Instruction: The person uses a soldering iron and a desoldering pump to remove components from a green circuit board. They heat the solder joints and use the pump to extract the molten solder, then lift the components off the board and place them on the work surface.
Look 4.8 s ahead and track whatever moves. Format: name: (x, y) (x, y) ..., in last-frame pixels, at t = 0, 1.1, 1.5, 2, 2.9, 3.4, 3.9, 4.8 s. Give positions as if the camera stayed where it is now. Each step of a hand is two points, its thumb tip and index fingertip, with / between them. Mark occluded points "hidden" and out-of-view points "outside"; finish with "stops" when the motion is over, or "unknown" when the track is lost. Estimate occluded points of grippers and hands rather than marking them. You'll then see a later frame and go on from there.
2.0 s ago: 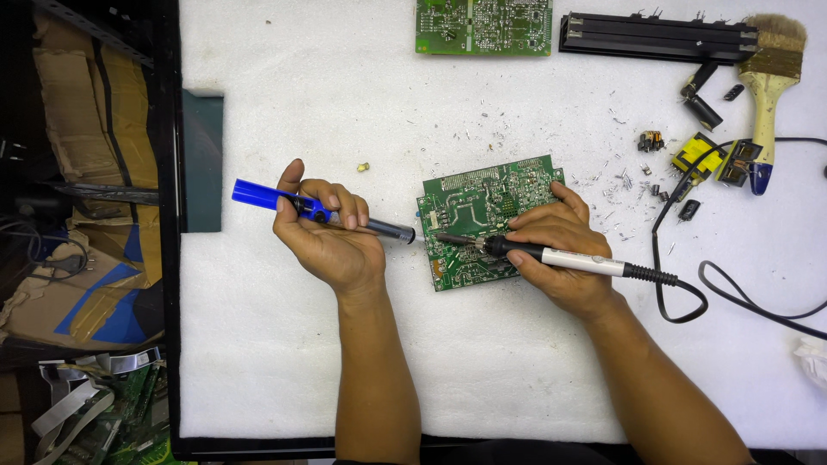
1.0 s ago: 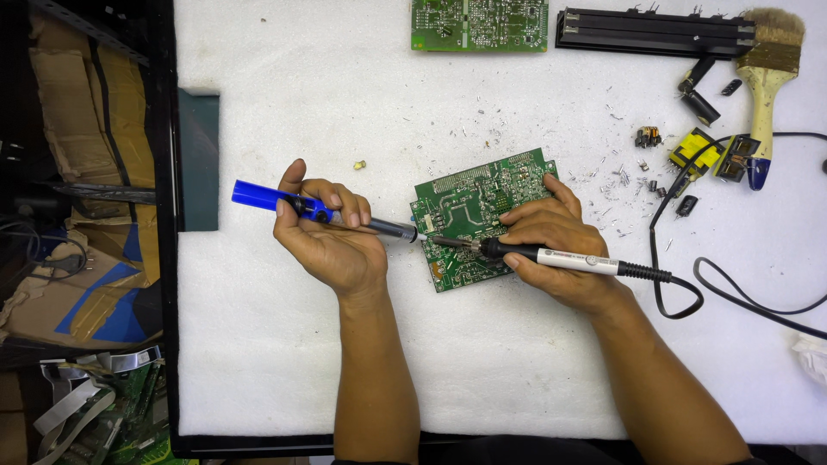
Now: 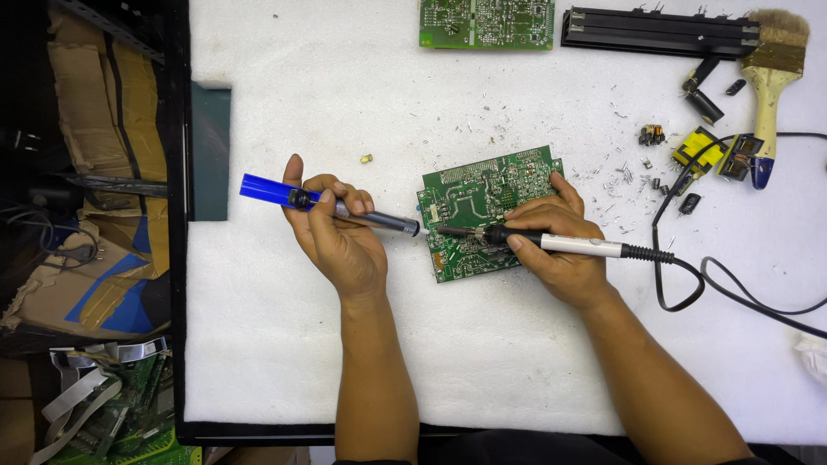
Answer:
blue and silver desoldering pump: (331, 207) (352, 208) (323, 229) (352, 217) (363, 199) stops
white and black soldering iron: (552, 243) (567, 237) (570, 235) (621, 210) (597, 237) (576, 239) (575, 237) (565, 236)
dark green circuit board: (491, 213) (492, 215) (492, 213) (495, 214) (514, 198) stops
left hand: (329, 194)/(296, 163) (354, 195)/(325, 162) (249, 213)/(300, 215) (315, 187)/(338, 161) (323, 169)/(354, 141) (344, 173)/(334, 142) (345, 176)/(326, 145) (351, 176)/(331, 147)
right hand: (507, 236)/(508, 227) (525, 226)/(524, 219) (527, 225)/(528, 218) (592, 196)/(583, 192) (558, 219)/(559, 214) (533, 223)/(538, 228) (535, 221)/(539, 226) (521, 225)/(530, 228)

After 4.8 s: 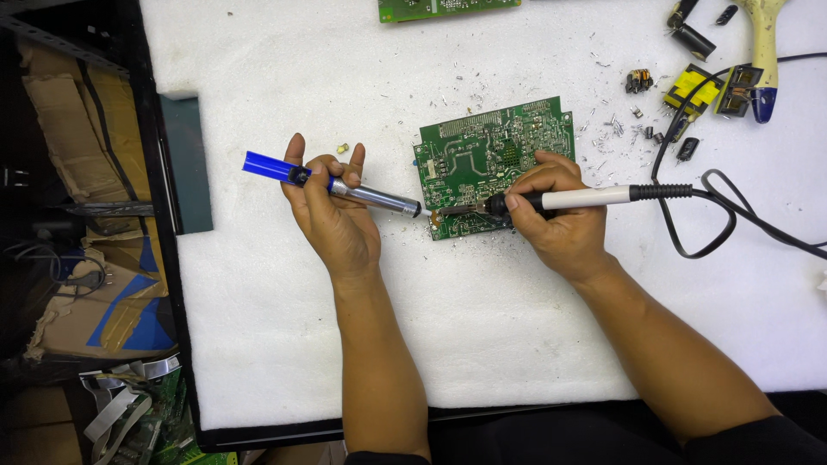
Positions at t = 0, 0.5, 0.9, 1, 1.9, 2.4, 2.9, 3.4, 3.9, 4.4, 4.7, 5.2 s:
white and black soldering iron: (553, 200) (550, 197) (544, 212) (542, 216) (543, 221) (544, 222) (546, 220) (546, 218) (547, 218) (548, 218) (548, 218) (557, 207)
right hand: (507, 195)/(516, 197) (501, 200)/(516, 193) (490, 211)/(507, 201) (490, 212)/(506, 204) (488, 220)/(499, 211) (490, 221)/(500, 213) (491, 221)/(500, 211) (492, 220)/(502, 210) (493, 221)/(501, 210) (494, 223)/(500, 211) (494, 224)/(500, 212) (505, 210)/(511, 199)

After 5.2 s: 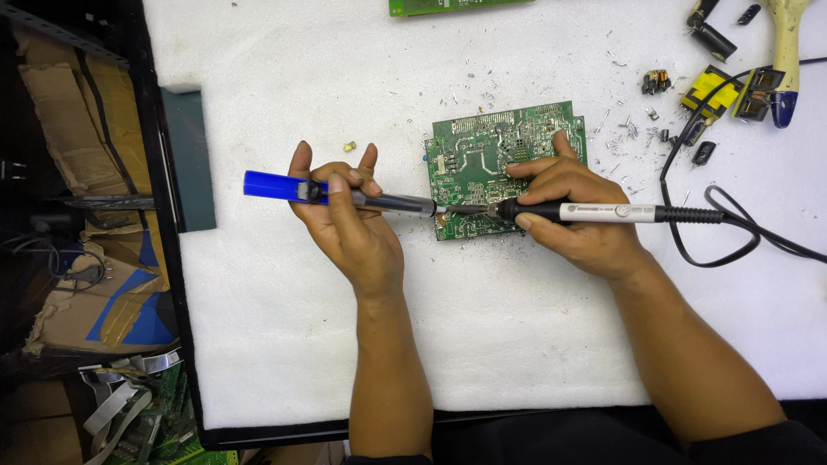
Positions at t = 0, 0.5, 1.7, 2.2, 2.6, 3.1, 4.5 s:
blue and silver desoldering pump: (342, 196) (308, 228) (312, 192) (331, 185) (346, 184) (346, 187) (320, 210)
white and black soldering iron: (571, 212) (597, 190) (569, 205) (563, 211) (564, 210) (571, 202) (570, 205)
left hand: (337, 181)/(306, 150) (231, 238)/(287, 209) (298, 182)/(263, 151) (321, 178)/(285, 143) (344, 177)/(306, 140) (347, 182)/(306, 143) (273, 210)/(295, 178)
right hand: (517, 214)/(524, 203) (543, 186)/(546, 180) (517, 203)/(524, 199) (513, 207)/(521, 205) (513, 206)/(520, 204) (521, 199)/(526, 199) (519, 199)/(526, 201)

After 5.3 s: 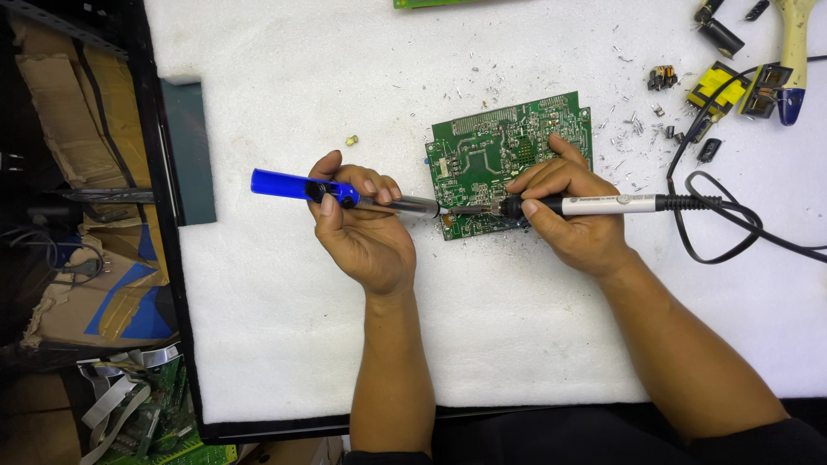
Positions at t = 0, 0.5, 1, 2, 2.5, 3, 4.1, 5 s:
blue and silver desoldering pump: (348, 196) (347, 196) (347, 197) (347, 197) (347, 196) (353, 195) (299, 213) (387, 211)
white and black soldering iron: (572, 205) (572, 207) (577, 203) (576, 203) (574, 207) (575, 209) (691, 138) (731, 151)
dark green circuit board: (509, 165) (509, 165) (509, 165) (509, 165) (509, 165) (509, 165) (509, 165) (517, 135)
left hand: (327, 198)/(331, 159) (330, 199)/(334, 160) (339, 199)/(336, 161) (338, 200)/(335, 162) (349, 195)/(337, 160) (357, 192)/(344, 158) (248, 198)/(248, 170) (413, 193)/(407, 135)
right hand: (522, 199)/(529, 202) (522, 200)/(529, 202) (527, 194)/(533, 200) (526, 195)/(532, 199) (516, 205)/(528, 202) (518, 204)/(531, 203) (665, 113)/(644, 120) (734, 130)/(692, 146)

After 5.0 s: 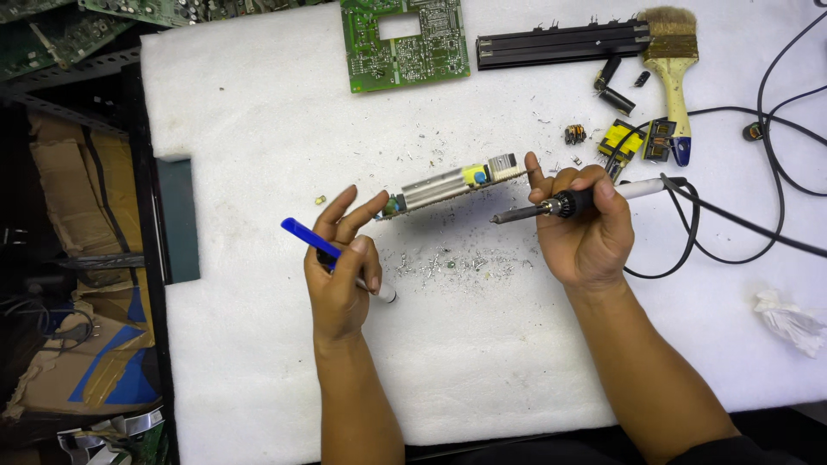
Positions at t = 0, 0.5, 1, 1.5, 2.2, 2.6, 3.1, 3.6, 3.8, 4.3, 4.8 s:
blue and silver desoldering pump: (340, 258) (342, 255) (347, 250) (336, 256) (303, 247) (301, 248) (288, 246) (307, 232) (318, 214) (328, 217) (309, 219)
white and black soldering iron: (607, 194) (606, 189) (588, 186) (570, 183) (568, 172) (576, 170) (569, 175) (555, 178) (569, 176) (551, 181) (639, 143)
dark green circuit board: (452, 189) (453, 186) (445, 218) stops
left hand: (360, 242)/(354, 195) (377, 231)/(380, 218) (368, 214)/(355, 200) (340, 216)/(341, 204) (264, 228)/(285, 200) (266, 226)/(285, 197) (241, 239)/(259, 211) (281, 224)/(276, 207) (291, 205)/(279, 175) (304, 206)/(306, 185) (284, 211)/(287, 186)
right hand: (606, 177)/(580, 191) (597, 173)/(572, 185) (576, 174)/(550, 182) (541, 165)/(532, 166) (548, 152)/(532, 162) (561, 148)/(539, 159) (549, 164)/(537, 173) (532, 165)/(524, 174) (547, 162)/(537, 173) (524, 174)/(528, 170) (629, 131)/(612, 119)

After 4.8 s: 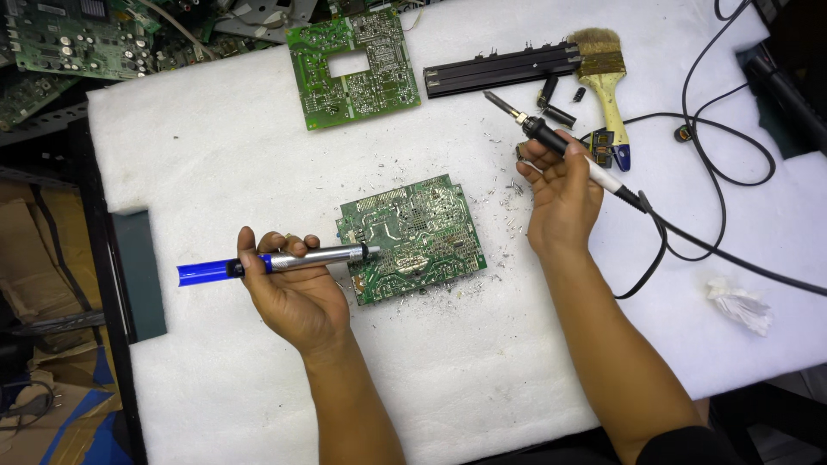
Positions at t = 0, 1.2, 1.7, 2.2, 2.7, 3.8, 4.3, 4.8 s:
blue and silver desoldering pump: (273, 262) (540, 147) (532, 131) (366, 254) (259, 300) (298, 289) (299, 299) (303, 302)
white and black soldering iron: (579, 158) (723, 170) (731, 161) (619, 187) (543, 245) (525, 266) (505, 294) (497, 300)
yellow transformer: hidden (581, 151) (569, 133) (394, 268) stops
left hand: (245, 257)/(247, 232) (574, 163)/(552, 145) (576, 149)/(545, 107) (391, 256)/(373, 243) (265, 279)/(245, 258) (287, 278)/(266, 255) (301, 283)/(269, 261) (313, 285)/(277, 261)
right hand: (568, 148)/(552, 138) (733, 161)/(716, 147) (745, 157)/(722, 145) (613, 176)/(598, 166) (526, 235)/(514, 235) (510, 260)/(502, 253) (484, 292)/(480, 281) (478, 298)/(471, 286)

